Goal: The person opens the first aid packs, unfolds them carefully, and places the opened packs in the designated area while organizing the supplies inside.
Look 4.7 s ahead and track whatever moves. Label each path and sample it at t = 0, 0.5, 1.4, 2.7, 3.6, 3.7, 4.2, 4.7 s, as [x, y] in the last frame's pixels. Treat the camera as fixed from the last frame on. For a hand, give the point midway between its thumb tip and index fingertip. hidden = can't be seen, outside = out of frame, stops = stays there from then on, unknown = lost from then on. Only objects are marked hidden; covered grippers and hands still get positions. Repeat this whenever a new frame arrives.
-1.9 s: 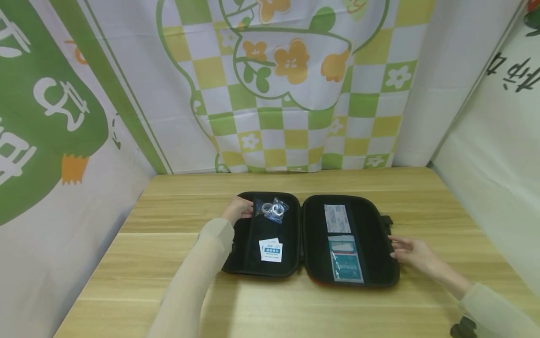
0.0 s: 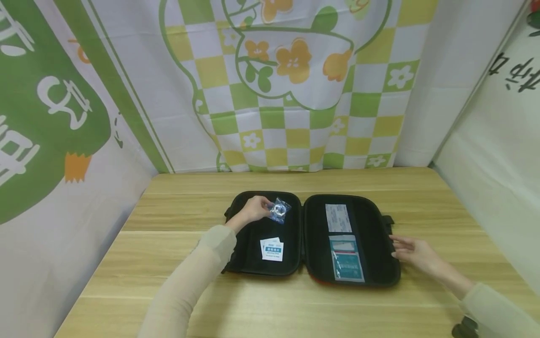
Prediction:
tape roll in clear wrapper: [280, 210] [280, 210] [280, 205] [246, 207] [235, 212] [235, 213] [238, 217] [241, 220]
left hand: [275, 209] [278, 211] [276, 202] [242, 198] [233, 202] [234, 203] [236, 208] [240, 210]

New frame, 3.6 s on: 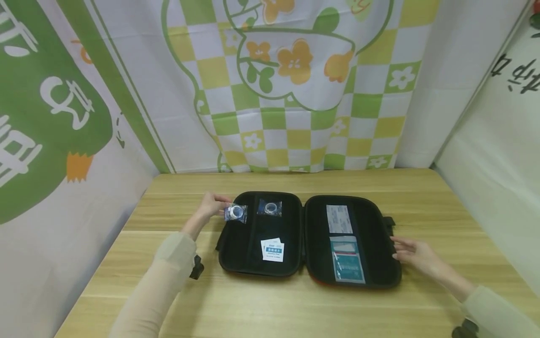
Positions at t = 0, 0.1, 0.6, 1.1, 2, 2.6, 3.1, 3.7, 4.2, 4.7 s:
tape roll in clear wrapper: [236, 212] [236, 213] [239, 218] [242, 220] [245, 222] [245, 220] [247, 220] [258, 223] [265, 223] [268, 222]
left hand: [234, 202] [235, 203] [237, 208] [241, 211] [245, 214] [244, 212] [248, 215] [256, 218] [258, 220] [259, 215]

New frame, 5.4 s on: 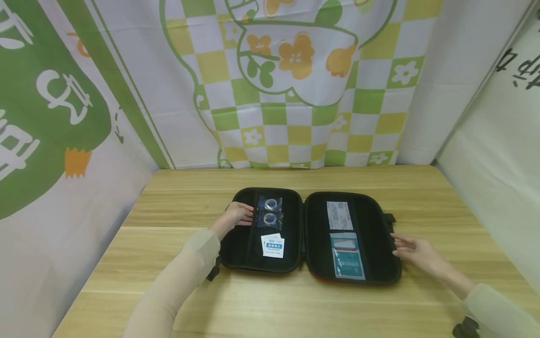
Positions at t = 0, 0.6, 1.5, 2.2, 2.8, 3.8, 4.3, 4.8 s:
left hand: [257, 211] [255, 206] [272, 230] [277, 244] [276, 247] [275, 241] [272, 240] [270, 237]

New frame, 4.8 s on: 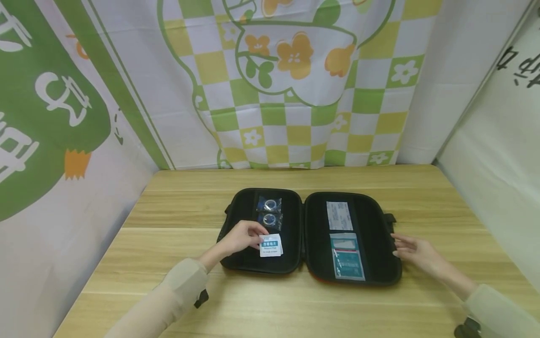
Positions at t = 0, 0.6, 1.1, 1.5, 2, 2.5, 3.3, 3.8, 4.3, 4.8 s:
white and blue alcohol wipe packet: [270, 245] [259, 237] [246, 231] [239, 231] [236, 230] [240, 233] [241, 233] [243, 231] [250, 236] [256, 236]
left hand: [269, 238] [259, 230] [247, 223] [240, 221] [237, 221] [241, 223] [243, 223] [245, 222] [250, 227] [254, 227]

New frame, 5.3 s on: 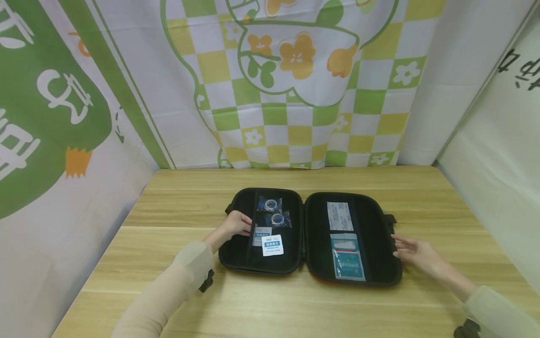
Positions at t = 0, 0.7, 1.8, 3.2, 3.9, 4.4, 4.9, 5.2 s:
white and blue alcohol wipe packet: [273, 245] [273, 245] [273, 245] [273, 246] [273, 248] [272, 247] [267, 244] [261, 241]
left hand: [258, 227] [260, 228] [258, 219] [273, 242] [270, 239] [270, 237] [265, 234] [261, 232]

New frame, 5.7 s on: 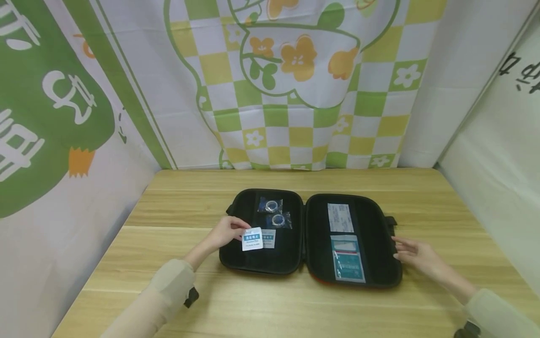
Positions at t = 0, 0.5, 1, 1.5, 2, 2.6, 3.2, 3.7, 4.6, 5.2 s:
white and blue alcohol wipe packet: [251, 238] [244, 236] [237, 235] [237, 239] [240, 245] [243, 246] [251, 251] [256, 249] [262, 251] [262, 251]
left hand: [252, 230] [245, 227] [239, 225] [239, 229] [243, 234] [246, 237] [251, 241] [255, 242] [258, 240] [259, 239]

